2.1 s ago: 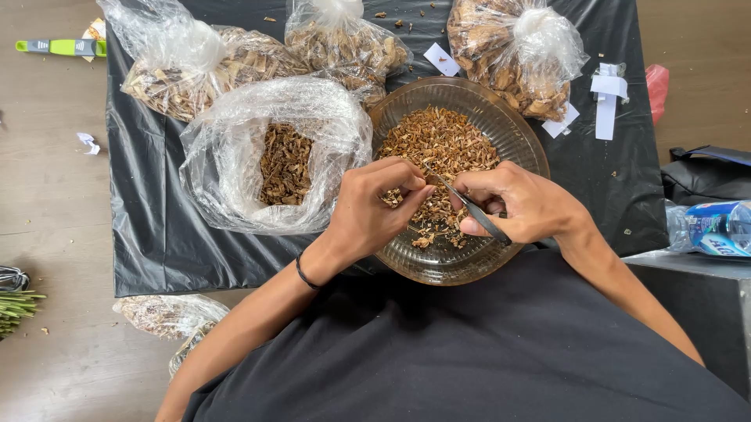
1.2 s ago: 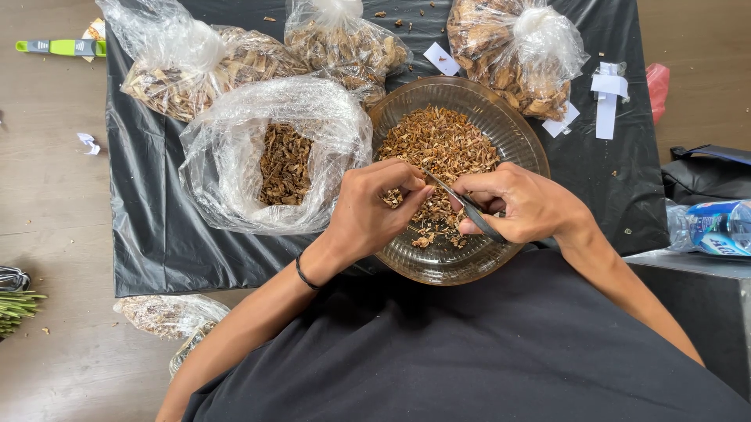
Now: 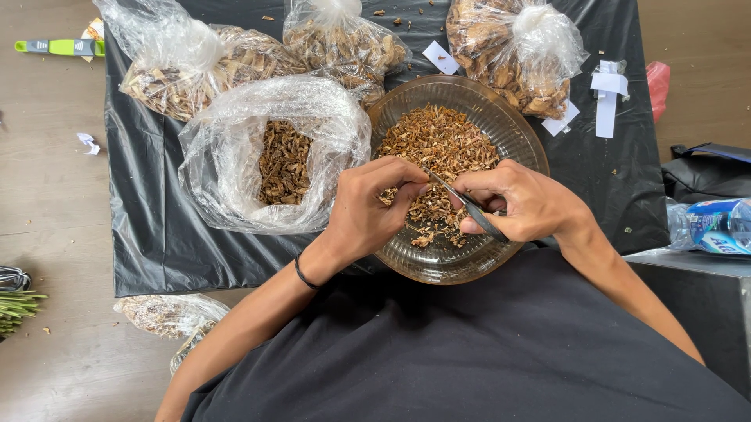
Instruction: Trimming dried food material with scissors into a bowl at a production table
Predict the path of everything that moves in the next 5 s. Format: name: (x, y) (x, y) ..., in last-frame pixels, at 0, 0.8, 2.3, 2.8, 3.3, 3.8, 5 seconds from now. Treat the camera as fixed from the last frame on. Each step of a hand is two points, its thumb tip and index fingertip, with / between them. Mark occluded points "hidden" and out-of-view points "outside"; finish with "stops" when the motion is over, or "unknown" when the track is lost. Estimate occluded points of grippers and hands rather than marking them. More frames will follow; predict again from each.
left hand: (419, 181)/(433, 187) (423, 183)/(434, 193) (425, 192)/(426, 210) (424, 188)/(428, 203) (421, 183)/(428, 197) (420, 180)/(430, 182) (417, 177)/(430, 186)

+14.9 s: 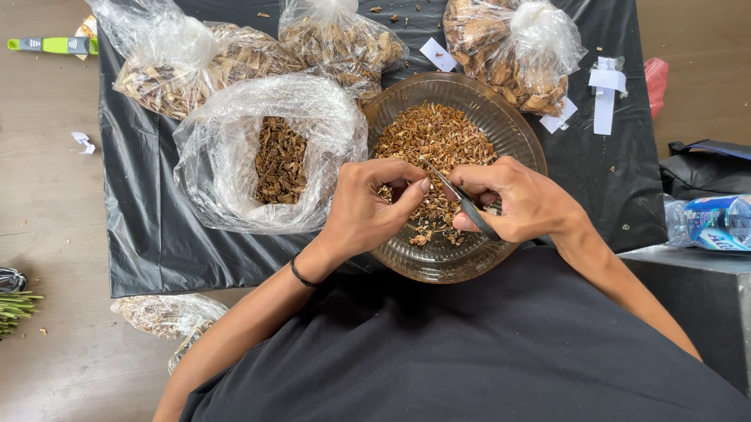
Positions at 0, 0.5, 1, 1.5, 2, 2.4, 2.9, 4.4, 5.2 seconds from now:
black-handled scissors: (464, 200) (461, 199) (455, 202) (461, 197) (471, 183) (485, 180) (484, 165) (477, 171) (476, 202)
left hand: (419, 179)/(433, 184) (420, 176)/(434, 178) (419, 181)/(431, 189) (416, 179)/(428, 187) (443, 206)/(433, 211) (307, 155)/(310, 162) (238, 150)/(260, 138) (258, 156)/(262, 168) (369, 171)/(374, 180)
right hand: (453, 218)/(454, 207) (451, 224)/(454, 207) (445, 227)/(444, 209) (449, 217)/(452, 205) (456, 202)/(447, 196) (486, 204)/(451, 171) (471, 191)/(466, 155) (462, 193)/(462, 163) (465, 229)/(456, 201)

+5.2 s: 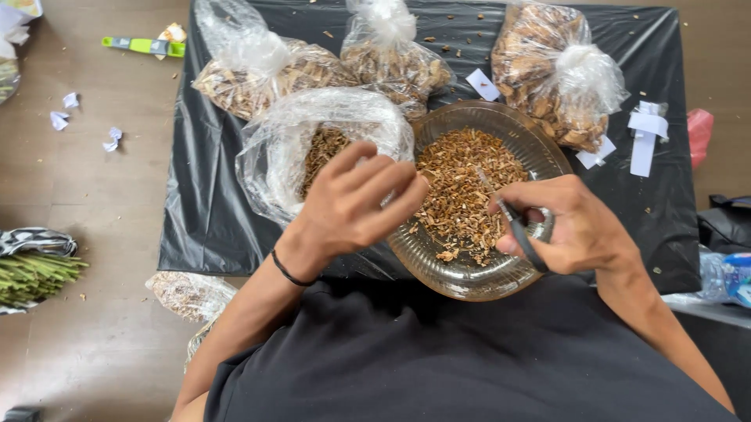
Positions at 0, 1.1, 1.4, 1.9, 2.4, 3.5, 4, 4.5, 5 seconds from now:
black-handled scissors: (512, 218) (492, 215) stops
left hand: (419, 174)/(423, 183) (460, 199)/(462, 184) (460, 194)/(462, 189) (464, 198)/(463, 198) (458, 191)/(457, 194) (459, 199)/(460, 206) (458, 195)/(459, 202) stops
right hand: (499, 242)/(492, 215) (481, 238)/(488, 231) (480, 239)/(488, 232) (480, 239)/(485, 230) stops

